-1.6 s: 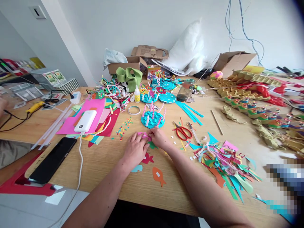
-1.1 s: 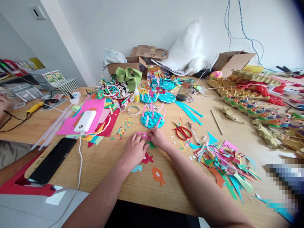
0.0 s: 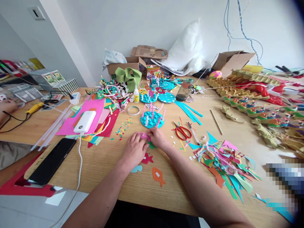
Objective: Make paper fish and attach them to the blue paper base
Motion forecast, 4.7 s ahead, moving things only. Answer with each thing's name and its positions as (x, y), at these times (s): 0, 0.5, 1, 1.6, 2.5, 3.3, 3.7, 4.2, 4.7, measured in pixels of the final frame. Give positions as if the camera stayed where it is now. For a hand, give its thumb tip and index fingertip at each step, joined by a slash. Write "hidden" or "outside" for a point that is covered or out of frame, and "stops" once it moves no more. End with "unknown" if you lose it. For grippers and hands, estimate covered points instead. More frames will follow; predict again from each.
left hand: (147, 144)/(147, 138) (148, 144)/(148, 138) (147, 144)/(149, 139) (147, 144)/(147, 139) (147, 145)/(147, 140) (144, 139)/(146, 139) (136, 134)/(137, 135) (135, 157)/(137, 149) (134, 156)/(137, 151)
right hand: (150, 134)/(148, 136) (150, 133)/(148, 135) (151, 130)/(145, 125) (146, 137)/(146, 138) (145, 133)/(146, 135) (177, 132)/(173, 133) (177, 131)/(173, 125) (148, 142)/(145, 145) (139, 143)/(134, 146)

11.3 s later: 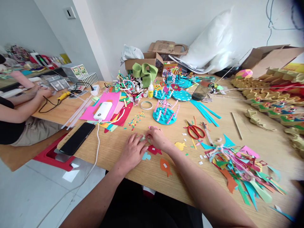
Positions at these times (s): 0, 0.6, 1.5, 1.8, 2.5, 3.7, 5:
left hand: (146, 147)/(148, 140) (146, 147)/(148, 141) (146, 147)/(149, 141) (146, 147)/(149, 141) (146, 147)/(148, 141) (146, 147)/(148, 140) (137, 141)/(139, 135)
right hand: (150, 136)/(146, 139) (150, 136)/(146, 139) (148, 132)/(143, 131) (147, 135)/(143, 136) (144, 140)/(145, 141) (179, 129)/(177, 132) (199, 131)/(192, 130)

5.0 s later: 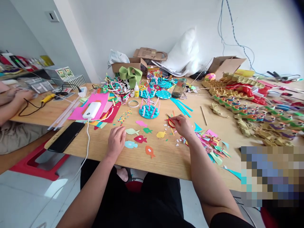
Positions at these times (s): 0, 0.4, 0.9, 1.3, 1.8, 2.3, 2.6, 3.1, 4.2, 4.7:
orange paper fish: (150, 151) (150, 151) (152, 149) (154, 148) stops
left hand: (125, 132)/(126, 128) (145, 160)/(149, 154) (156, 162)/(158, 153) (160, 161)/(159, 151) (160, 160)/(160, 151) stops
right hand: (174, 121)/(170, 121) (173, 118)/(172, 114) (157, 138)/(156, 140) (160, 145)/(158, 146) (162, 147)/(160, 148) stops

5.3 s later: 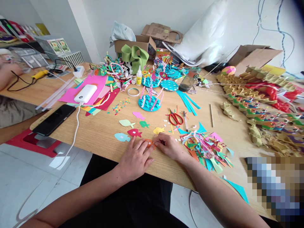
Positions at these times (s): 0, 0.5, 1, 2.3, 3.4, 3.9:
small white tape backing square: (150, 143) (150, 143) (150, 143) hidden (172, 128) hidden
right hand: (157, 143)/(154, 145) (157, 142)/(154, 145) (158, 142)/(155, 146) (157, 141)/(153, 144) (175, 134)/(173, 136) (194, 140)/(186, 137)

